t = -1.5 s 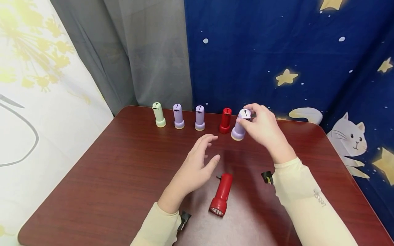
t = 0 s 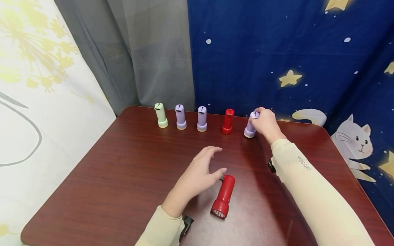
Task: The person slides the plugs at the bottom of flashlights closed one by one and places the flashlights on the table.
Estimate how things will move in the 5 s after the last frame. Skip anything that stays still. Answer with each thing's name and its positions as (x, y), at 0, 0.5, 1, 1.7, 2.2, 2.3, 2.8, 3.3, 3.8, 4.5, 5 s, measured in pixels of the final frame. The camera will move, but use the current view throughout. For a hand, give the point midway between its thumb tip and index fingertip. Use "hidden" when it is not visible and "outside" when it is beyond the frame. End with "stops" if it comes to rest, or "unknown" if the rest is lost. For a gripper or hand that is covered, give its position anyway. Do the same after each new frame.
lavender flashlight: (252, 125) (254, 127) (254, 127) (255, 133) stops
red flashlight: (223, 197) (223, 197) (223, 197) (223, 197) (223, 197) (223, 197) (223, 197) (224, 198) (224, 161) (227, 134) (229, 142)
left hand: (219, 159) (220, 159) (211, 154) (202, 151) (202, 152) (202, 152) (202, 153) (205, 153) (217, 152) (227, 128) (231, 137)
right hand: (250, 115) (253, 116) (252, 115) (239, 136) (227, 161) (225, 165) (221, 177) (221, 182) (224, 142) (236, 120) (246, 129)

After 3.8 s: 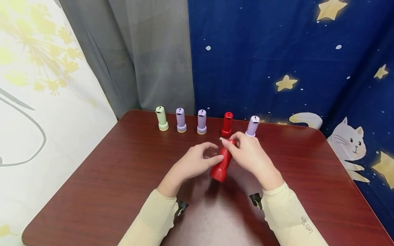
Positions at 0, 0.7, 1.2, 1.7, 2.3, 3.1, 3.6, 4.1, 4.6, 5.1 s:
red flashlight: (223, 161) (227, 133) (229, 140) (229, 140) (228, 141) (232, 144) (231, 145) (231, 144) (236, 144) (243, 141)
left hand: (217, 153) (227, 129) (230, 136) (228, 136) (226, 136) (233, 141) (234, 144) (234, 143) (238, 145) (234, 141)
right hand: (223, 144) (235, 121) (245, 128) (240, 144) (238, 146) (244, 142) (246, 141) (236, 140) (239, 140) (248, 130)

